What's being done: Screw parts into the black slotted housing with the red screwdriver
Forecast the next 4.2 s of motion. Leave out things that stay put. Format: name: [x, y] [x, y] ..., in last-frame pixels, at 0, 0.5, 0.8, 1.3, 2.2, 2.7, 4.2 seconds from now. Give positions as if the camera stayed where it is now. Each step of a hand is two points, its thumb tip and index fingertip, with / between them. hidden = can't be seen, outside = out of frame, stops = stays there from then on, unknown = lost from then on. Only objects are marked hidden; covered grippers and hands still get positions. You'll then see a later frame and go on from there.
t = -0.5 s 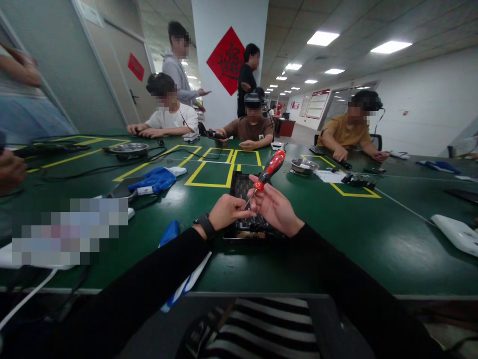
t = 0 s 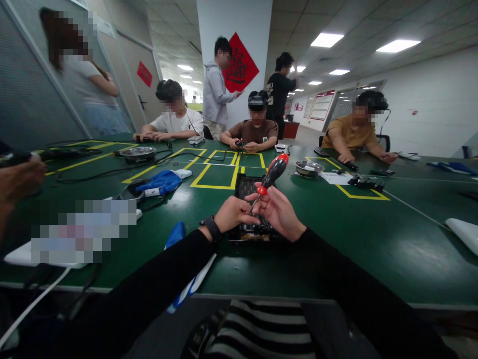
red and black screwdriver: [267, 183] [266, 185] [261, 187] [260, 188] [260, 189] [264, 189] [297, 176]
right hand: [268, 191]/[260, 186] [267, 191]/[260, 188] [263, 196]/[257, 192] [264, 195]/[254, 189] [263, 197]/[259, 192] [262, 197]/[261, 192] [301, 175]/[291, 177]

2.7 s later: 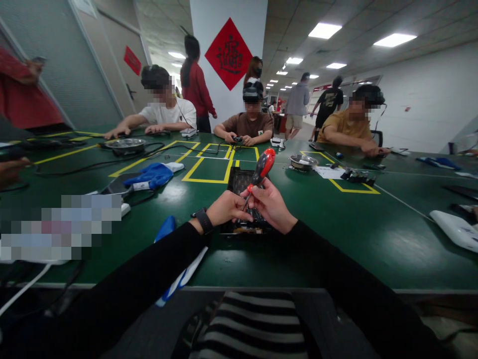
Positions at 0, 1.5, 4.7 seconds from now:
red and black screwdriver: [255, 181] [291, 168] [282, 194]
left hand: [253, 220]/[237, 217] [249, 202]/[241, 211] [248, 197]/[243, 210]
right hand: [253, 188]/[253, 183] [294, 166]/[284, 169] [283, 193]/[285, 187]

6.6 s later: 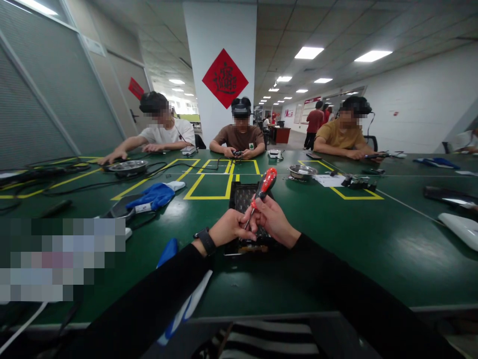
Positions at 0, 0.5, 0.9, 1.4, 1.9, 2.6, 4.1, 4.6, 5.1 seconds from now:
right hand: [258, 200]/[251, 200] [258, 201]/[252, 198] [257, 202]/[251, 199] [255, 203]/[249, 197] [257, 201]/[250, 199] [253, 206]/[250, 197] [252, 209]/[253, 198] [258, 202]/[253, 197] [258, 201]/[255, 197]

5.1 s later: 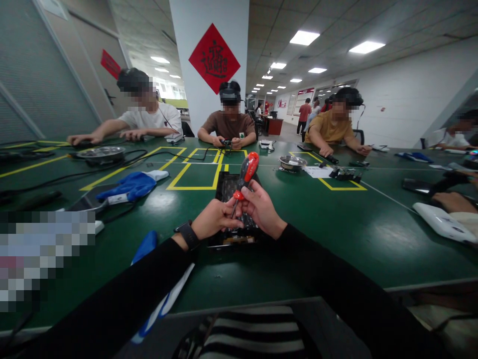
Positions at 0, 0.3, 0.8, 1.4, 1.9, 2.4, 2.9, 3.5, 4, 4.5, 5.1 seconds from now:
red and black screwdriver: [242, 187] [238, 183] [240, 186] [260, 174] [273, 188] [262, 190] stops
left hand: [244, 227]/[229, 228] [244, 226]/[229, 227] [244, 224]/[231, 228] [231, 198]/[230, 209] [218, 193]/[213, 198] [222, 196]/[217, 200] [220, 196]/[210, 204] [227, 199]/[221, 203] [235, 205]/[235, 204] stops
right hand: [244, 190]/[241, 186] [245, 191]/[233, 184] [244, 193]/[239, 185] [265, 175]/[257, 177] [272, 190]/[276, 197] [267, 192]/[272, 201] [263, 186]/[263, 187] [234, 199]/[235, 200] [239, 203]/[239, 203] stops

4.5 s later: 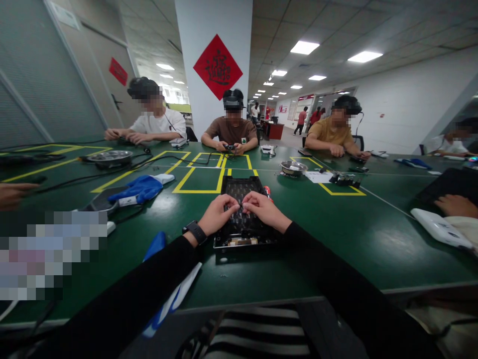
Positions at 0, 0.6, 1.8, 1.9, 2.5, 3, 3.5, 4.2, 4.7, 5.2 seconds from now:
red and black screwdriver: [268, 192] [268, 192] [268, 192] [268, 192] [268, 192] [270, 193] [284, 185] [260, 196] stops
left hand: [239, 207]/[237, 207] [239, 205]/[239, 205] [237, 202]/[239, 208] [237, 202]/[239, 208] [237, 201]/[238, 208] [261, 194]/[256, 206] [254, 199]/[236, 204] [257, 207]/[239, 211] stops
right hand: [243, 206]/[243, 205] [243, 208]/[243, 208] [252, 232]/[252, 234] [252, 231]/[252, 234] [255, 205]/[254, 207] [269, 197]/[273, 198] [280, 183]/[275, 192] [264, 186]/[255, 195] stops

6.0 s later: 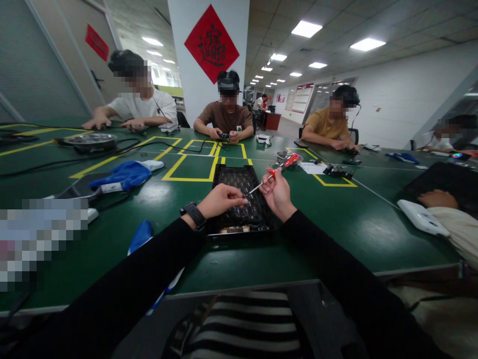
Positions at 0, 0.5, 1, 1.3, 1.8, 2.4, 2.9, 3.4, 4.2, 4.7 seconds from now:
red and black screwdriver: [273, 175] [277, 173] [265, 190] [263, 189] [259, 188] [259, 188] [259, 188] [259, 188] [259, 188] [263, 185]
left hand: [248, 203]/[243, 207] [248, 201]/[245, 204] [248, 200]/[245, 200] [244, 194]/[242, 199] [242, 188]/[243, 196] [238, 182]/[244, 192] [238, 182]/[244, 193] [239, 183]/[244, 194] [239, 183]/[243, 194] [243, 191]/[243, 195]
right hand: [280, 167]/[270, 171] [285, 166]/[272, 170] [264, 186]/[271, 196] [247, 191]/[244, 192] [246, 199]/[246, 200] [244, 221]/[242, 220] [243, 221]/[242, 221] [243, 218]/[244, 218] [241, 209]/[244, 207] [265, 188]/[269, 182]

